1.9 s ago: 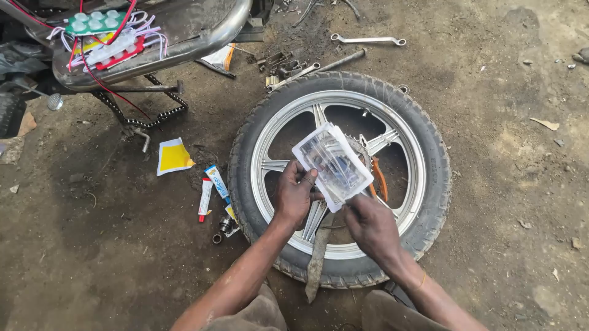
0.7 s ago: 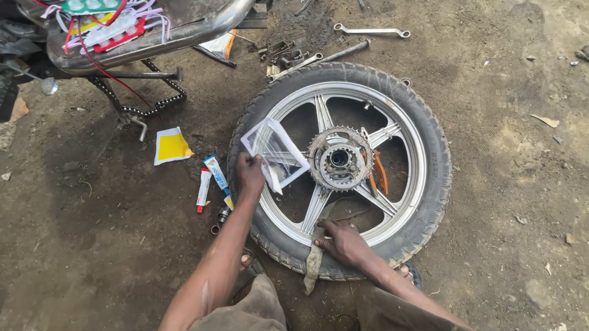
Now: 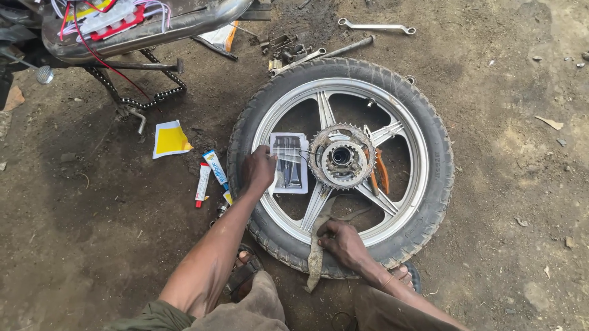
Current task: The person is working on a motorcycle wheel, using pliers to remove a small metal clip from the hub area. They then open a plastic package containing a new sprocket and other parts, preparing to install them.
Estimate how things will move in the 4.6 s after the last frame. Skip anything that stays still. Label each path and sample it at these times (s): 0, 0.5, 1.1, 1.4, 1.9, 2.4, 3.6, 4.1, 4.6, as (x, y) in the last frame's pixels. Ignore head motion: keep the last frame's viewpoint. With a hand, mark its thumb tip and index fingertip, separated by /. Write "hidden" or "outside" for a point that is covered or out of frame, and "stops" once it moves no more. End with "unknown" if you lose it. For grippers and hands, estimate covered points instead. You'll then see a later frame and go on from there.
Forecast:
long grey rubber strip: (317, 246) (326, 231) (350, 207) (355, 213) (354, 217) (346, 224) (335, 242) (338, 213) (342, 218)
left hand: (274, 158)/(270, 154) (273, 159)/(265, 148) (334, 214)/(333, 218) (340, 219)/(342, 221) (336, 223)/(343, 221) (342, 226)/(345, 225) (348, 239)/(346, 239) (338, 208)/(339, 212) (346, 217)/(346, 219)
right hand: (321, 241)/(319, 238) (327, 218)/(324, 205) (368, 195)/(367, 180) (375, 203)/(371, 190) (369, 209)/(370, 205) (352, 227)/(355, 223) (339, 259)/(348, 247) (345, 214)/(346, 215) (368, 179)/(384, 169)

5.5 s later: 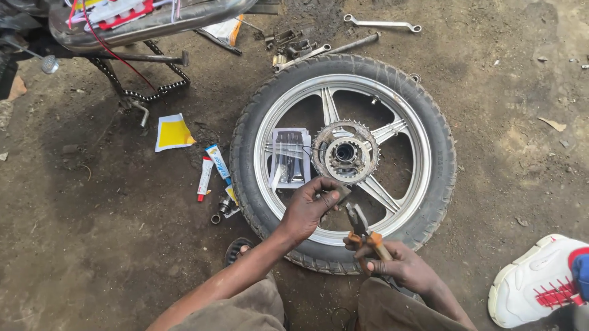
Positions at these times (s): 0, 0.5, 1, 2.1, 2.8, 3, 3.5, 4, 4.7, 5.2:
orange-handled pliers: (366, 239) (363, 235) (357, 235) (370, 265) (366, 243) (357, 240) (349, 227) (351, 234) (357, 237) (362, 236)
long grey rubber strip: (339, 193) (343, 205) (342, 210) (348, 239) (345, 217) (340, 216) (338, 198) (341, 205) (343, 207) (352, 213)
left hand: (339, 195)/(342, 192) (343, 203)/(336, 200) (344, 208)/(351, 208) (348, 243)/(329, 241) (347, 214)/(334, 223) (342, 209)/(342, 219) (336, 189)/(343, 189) (346, 195)/(339, 208) (350, 206)/(339, 209) (347, 219)/(346, 224)
right hand: (365, 265)/(354, 259) (369, 262)/(351, 256) (363, 259)/(346, 255) (357, 290)/(378, 304) (363, 259)/(355, 262) (352, 255)/(337, 252) (341, 233)/(327, 242) (335, 240)/(338, 253) (344, 244)/(344, 245) (349, 233)/(353, 235)

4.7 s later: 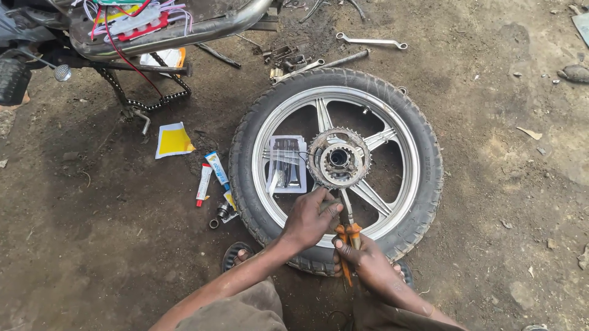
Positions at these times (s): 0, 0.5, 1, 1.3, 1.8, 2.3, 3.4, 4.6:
orange-handled pliers: (348, 234) (353, 233) (416, 294) (357, 244) (363, 223) (362, 224) (355, 230) (372, 229)
long grey rubber strip: (335, 207) (343, 211) (317, 287) (338, 217) stops
short grey rubber piece: hidden hidden hidden (342, 203) (335, 195) (336, 201) (340, 210) (351, 230)
left hand: (341, 205)/(331, 209) (339, 216)/(337, 220) (350, 248)/(342, 256) (338, 202)/(347, 203) (331, 197)/(331, 192) (339, 210)/(337, 200) (340, 206)/(329, 222) (356, 238)/(344, 257)
right hand: (336, 242)/(337, 244) (341, 233)/(345, 234) (407, 311)/(417, 288) (350, 257)/(350, 254) (352, 240)/(360, 254) (350, 236)/(348, 236) (346, 243)/(346, 249) (369, 224)/(381, 229)

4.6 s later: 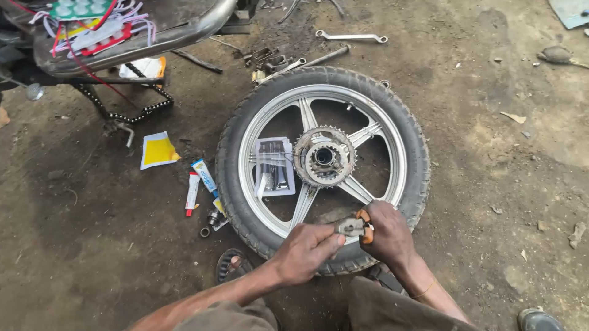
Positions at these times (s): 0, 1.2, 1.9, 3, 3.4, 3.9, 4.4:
orange-handled pliers: (361, 227) (325, 218) (341, 217) (326, 221) (330, 223) (353, 227) (376, 240)
short grey rubber piece: (337, 230) (285, 191) (297, 188) (301, 196) (304, 199) (327, 222) (346, 257)
left hand: (342, 238)/(331, 258) (287, 195)/(298, 194) (300, 190)/(297, 188) (307, 205)/(305, 210) (308, 203)/(305, 214) (335, 225)/(322, 242) (347, 267)/(328, 281)
right hand: (358, 222)/(370, 227) (320, 233)/(323, 223) (328, 230)/(326, 231) (317, 233)/(328, 243) (315, 235)/(329, 230) (357, 231)/(359, 230) (378, 227)/(383, 233)

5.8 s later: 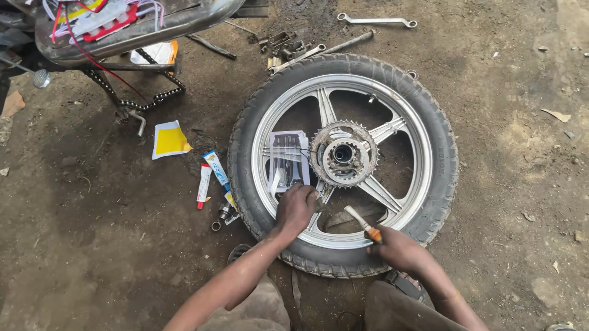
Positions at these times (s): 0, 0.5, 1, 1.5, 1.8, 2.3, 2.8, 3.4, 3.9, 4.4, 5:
orange-handled pliers: (370, 231) (395, 228) (398, 236) (404, 227) (378, 237) (388, 218) (372, 241) (363, 233) (368, 232) (399, 240) (498, 200)
long grey rubber strip: (342, 218) (342, 218) (365, 232) (382, 240) (353, 239) (343, 258) (333, 243) (335, 253) (334, 261) (352, 284) (327, 221)
left hand: (315, 194)/(315, 196) (351, 214)/(350, 217) (349, 225)/(359, 211) (367, 238)/(374, 237) (350, 211)/(363, 209) (364, 231)/(362, 230) (346, 206)/(351, 204) (345, 212)/(347, 192) (353, 212)/(347, 227) (379, 248)/(368, 262) (335, 221)/(345, 217)
right hand: (369, 250)/(372, 241) (383, 241)/(381, 233) (385, 243)/(380, 235) (383, 237)/(388, 225) (360, 242)/(361, 242) (363, 220)/(372, 225) (361, 247)/(361, 244) (352, 246)/(359, 255) (353, 246)/(372, 240) (392, 247)/(401, 239) (483, 205)/(487, 227)

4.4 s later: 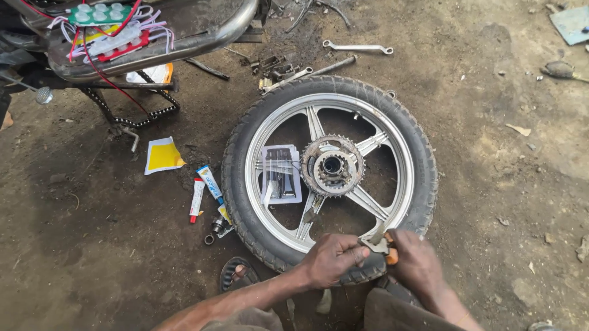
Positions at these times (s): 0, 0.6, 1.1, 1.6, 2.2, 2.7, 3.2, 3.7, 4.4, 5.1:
orange-handled pliers: (387, 246) (471, 205) (387, 233) (345, 237) (347, 240) (349, 242) (371, 242) (456, 194) (333, 221) (351, 230)
long grey rubber strip: (345, 267) (328, 223) (319, 226) (320, 224) (323, 226) (325, 226) (342, 255) (311, 252) (282, 249) (293, 239)
left hand: (367, 251)/(358, 266) (326, 229)/(334, 225) (325, 223)/(316, 215) (325, 225)/(314, 215) (325, 228)/(331, 228) (326, 225)/(316, 241) (348, 258)/(342, 273) (318, 211)/(322, 218) (306, 210)/(293, 216) (311, 213)/(312, 212)
right hand: (380, 253)/(388, 245) (459, 210)/(464, 231) (376, 248)/(379, 252) (340, 253)/(344, 245) (339, 254)/(348, 250) (336, 252)/(348, 238) (384, 247)/(382, 233) (452, 219)/(454, 187) (334, 237)/(333, 238) (338, 235)/(344, 245)

